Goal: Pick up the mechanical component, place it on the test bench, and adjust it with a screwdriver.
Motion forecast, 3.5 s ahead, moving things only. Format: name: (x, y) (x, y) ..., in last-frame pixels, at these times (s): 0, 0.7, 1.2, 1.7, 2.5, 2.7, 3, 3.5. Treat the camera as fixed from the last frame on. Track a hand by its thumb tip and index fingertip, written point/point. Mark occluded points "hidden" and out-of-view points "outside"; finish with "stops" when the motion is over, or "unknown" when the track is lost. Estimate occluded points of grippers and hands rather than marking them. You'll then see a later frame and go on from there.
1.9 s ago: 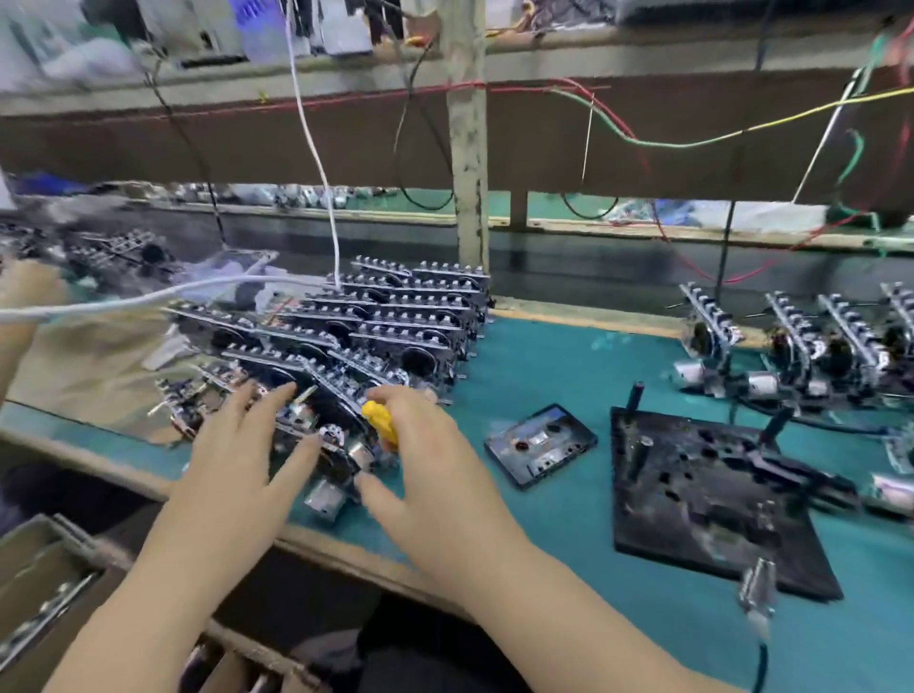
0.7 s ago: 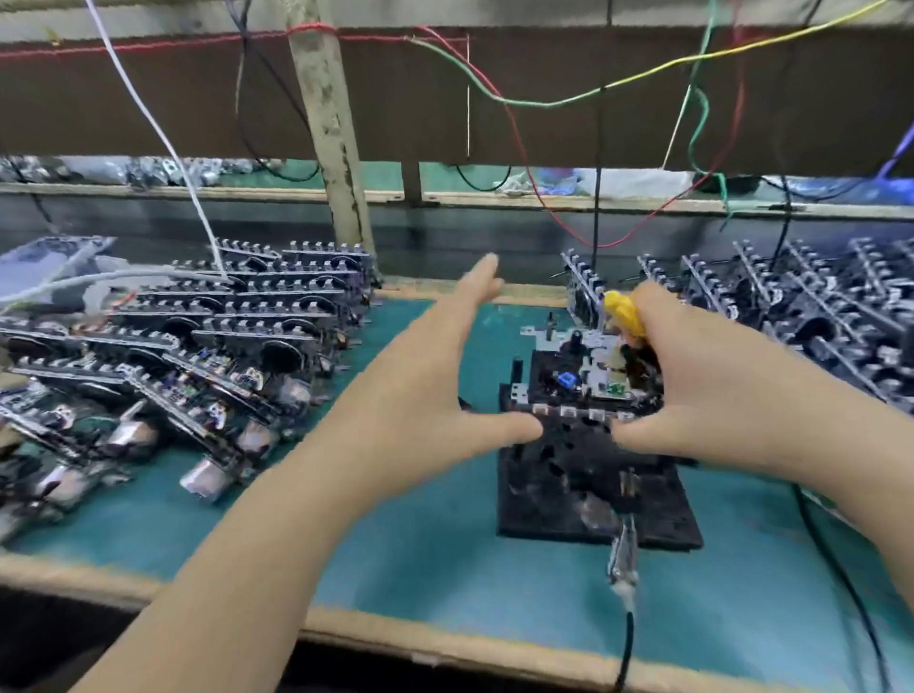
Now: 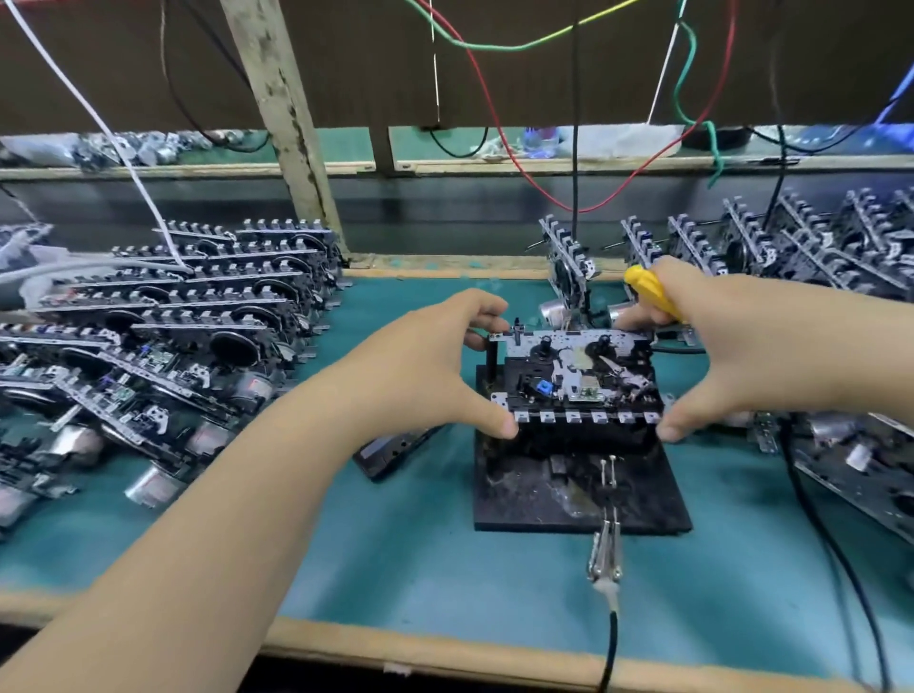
yellow-handled screwdriver: (650, 289) (726, 273) (714, 315) (720, 327) (703, 354) (695, 354) (732, 339) (735, 385)
black cassette tape with blue label: (393, 451) (587, 337) (590, 347) (584, 343) (590, 331) (600, 328) (584, 337) (608, 326)
metal alligator clip probe with black cable: (606, 553) (606, 553) (606, 553) (607, 537) (576, 447) (578, 439) (578, 443) (591, 432)
left hand: (518, 429)/(508, 299) (569, 375)/(579, 343) (555, 418)/(592, 342) (617, 504)/(594, 372) (573, 459)/(556, 340) (571, 397)/(527, 304) (584, 382)/(530, 294) (586, 377)/(541, 291)
right hand: (642, 456)/(632, 330) (666, 398)/(671, 311) (663, 335)/(698, 360) (663, 348)/(701, 372) (661, 375)/(650, 377) (664, 357)/(630, 340) (706, 337)/(683, 331) (666, 379)/(666, 362)

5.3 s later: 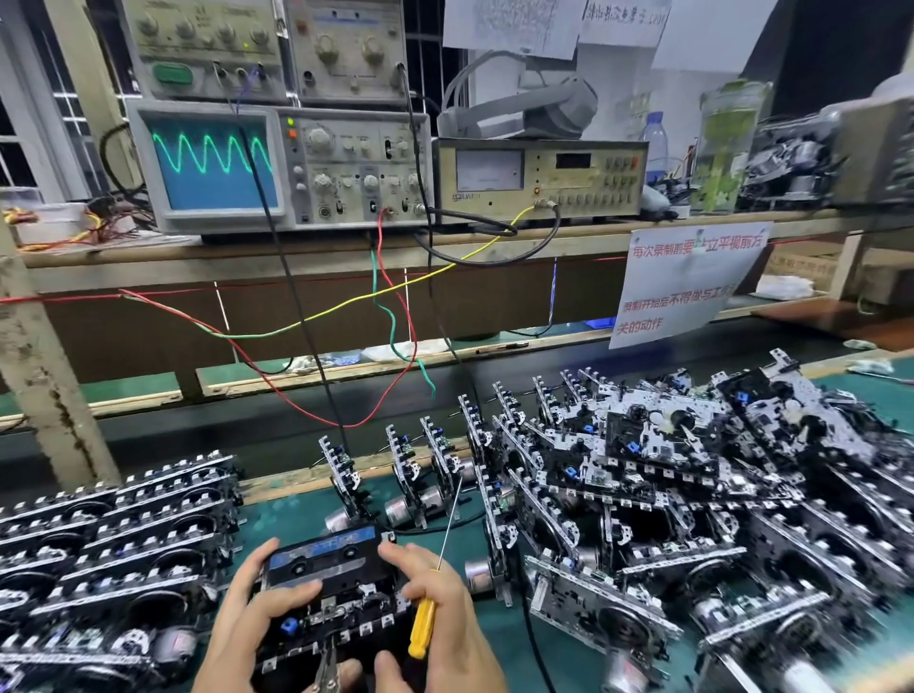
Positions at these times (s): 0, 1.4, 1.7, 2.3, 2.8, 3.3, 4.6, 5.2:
yellow-handled screwdriver: (426, 614) (458, 612) (479, 575) (544, 551) (507, 552) (500, 547) (492, 554) (489, 553)
black cassette tape with blue label: (326, 566) (325, 564) (326, 563) (367, 545) (322, 551) (248, 560) hidden hidden
metal cassette deck mechanism: (331, 612) (331, 612) (331, 612) (358, 587) (290, 617) (283, 616) (268, 643) (274, 635)
metal alligator clip probe with black cable: (328, 672) (330, 658) (327, 691) outside stops
left hand: (321, 616)/(316, 527) (335, 639)/(323, 534) (363, 688)/(338, 587) (391, 626)/(397, 498) (243, 553)/(337, 538) (304, 692)/(296, 536) (267, 645)/(287, 532) (274, 635)/(286, 534)
right hand: (375, 655)/(395, 598) (423, 602)/(407, 574) (445, 557)/(428, 547) (518, 539)/(514, 549) (492, 535)/(480, 556) (484, 522)/(483, 558) (470, 543)/(466, 553) (468, 547)/(462, 551)

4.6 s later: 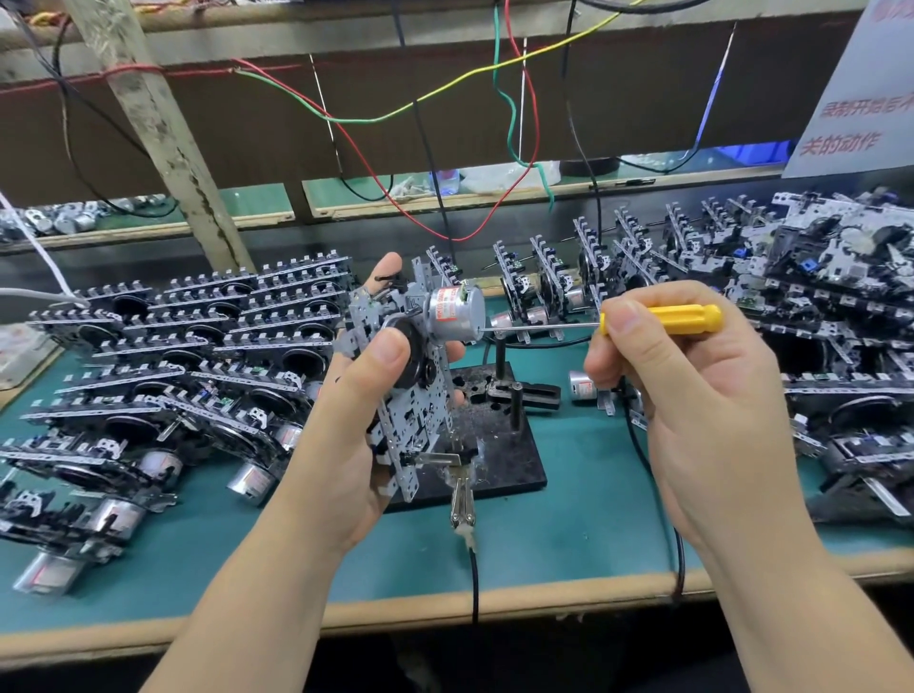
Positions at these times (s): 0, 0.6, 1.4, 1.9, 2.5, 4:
yellow-handled screwdriver: (643, 321) (634, 326) (689, 346) (651, 355) (633, 365) (541, 340)
black cassette tape with blue label: hidden hidden (478, 342) (470, 340) (480, 347) (438, 346)
metal cassette deck mechanism: (407, 374) (409, 373) (473, 378) (468, 377) (472, 384) (445, 384)
left hand: (424, 342)/(414, 298) (425, 343)/(412, 304) (508, 412)/(494, 304) (504, 411)/(483, 298) (506, 428)/(489, 310) (412, 426)/(373, 305)
right hand: (617, 309)/(611, 318) (612, 317)/(600, 324) (686, 329)/(675, 334) (643, 347)/(618, 346) (625, 356)/(604, 355) (512, 406)/(519, 348)

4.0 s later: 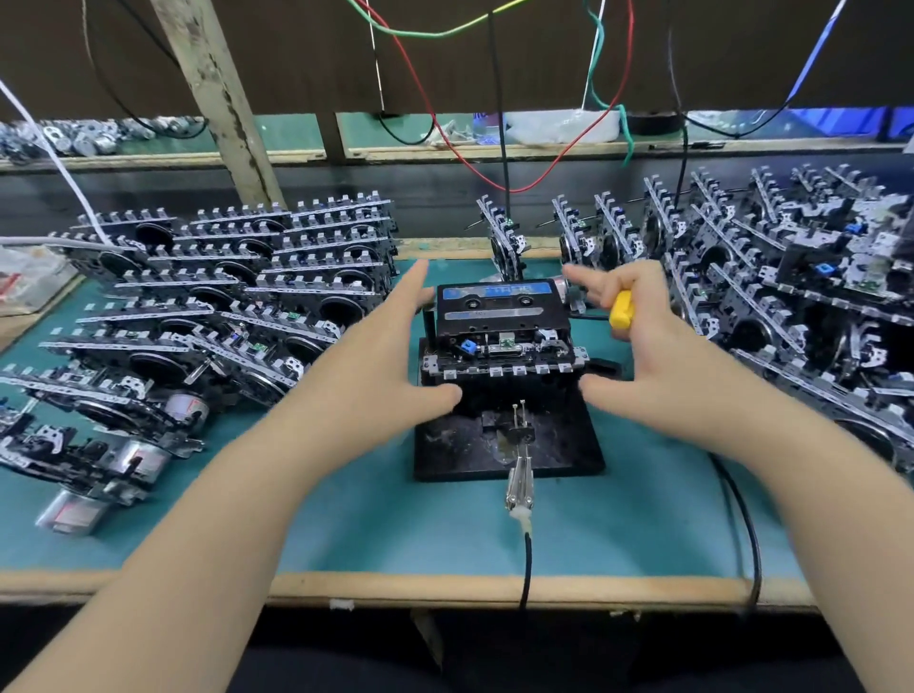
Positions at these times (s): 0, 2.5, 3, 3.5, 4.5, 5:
yellow-handled screwdriver: (623, 310) hidden hidden (589, 394) (596, 392) (610, 387)
black cassette tape with blue label: (498, 307) hidden hidden (519, 303) stops
metal alligator clip probe with black cable: (520, 486) hidden hidden (514, 404) stops

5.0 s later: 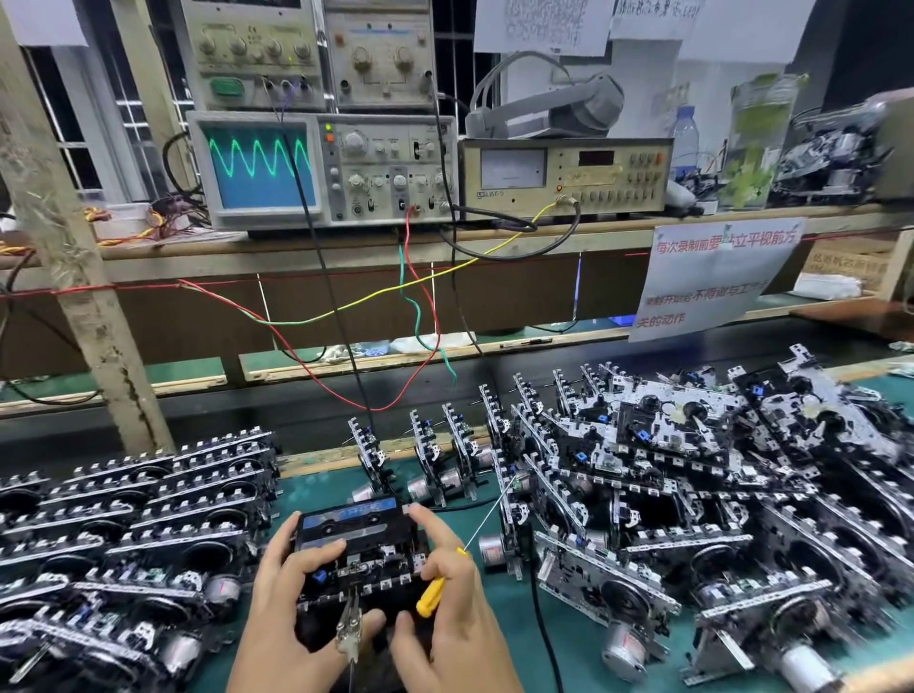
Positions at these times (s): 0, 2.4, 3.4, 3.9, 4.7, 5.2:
yellow-handled screwdriver: (434, 590) (447, 582) (424, 549) (433, 528) (490, 615) (376, 521)
black cassette tape with blue label: (351, 527) (352, 526) (363, 521) (357, 476) (477, 648) (484, 647)
metal cassette deck mechanism: (358, 569) (358, 569) (358, 569) (358, 569) (357, 556) (339, 556)
metal alligator clip probe with black cable: (350, 624) (349, 622) outside stops
left hand: (388, 630)/(360, 550) (392, 631)/(362, 549) (352, 550)/(348, 550) (358, 491)/(347, 465) (345, 613)/(333, 535) (317, 566)/(289, 517)
right hand: (408, 613)/(419, 581) (410, 615)/(423, 574) (385, 579)/(395, 544) (384, 565)/(410, 522) outside/(484, 678) (402, 571)/(363, 550)

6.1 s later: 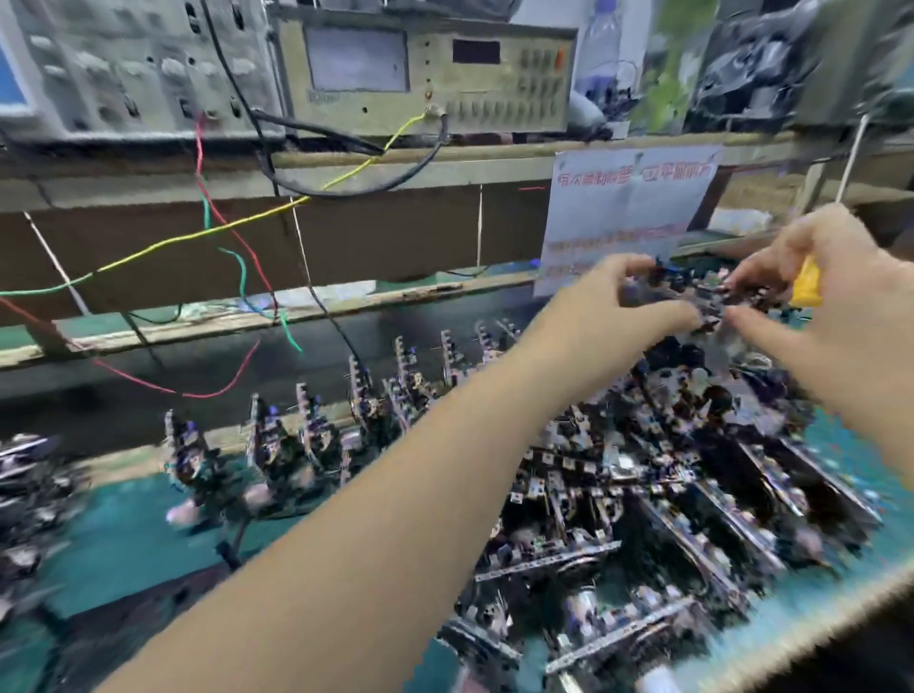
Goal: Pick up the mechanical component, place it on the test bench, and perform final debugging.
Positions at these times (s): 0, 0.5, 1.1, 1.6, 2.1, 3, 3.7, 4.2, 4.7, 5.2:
yellow-handled screwdriver: (811, 274) (766, 323) (491, 418) outside outside outside outside (30, 583) (113, 563) (166, 548)
metal cassette deck mechanism: (697, 293) (687, 371) hidden hidden hidden hidden hidden hidden hidden hidden
metal cassette deck mechanism: outside outside outside outside outside outside outside (83, 584) (139, 600) (175, 596)
left hand: (697, 310)/(659, 268) (649, 391)/(647, 356) (384, 535)/(402, 484) outside outside outside outside outside outside outside/(65, 523)
right hand: (716, 310)/(782, 272) (746, 373)/(729, 328) (428, 450)/(429, 408) outside outside outside outside outside outside/(98, 576) outside/(149, 571)

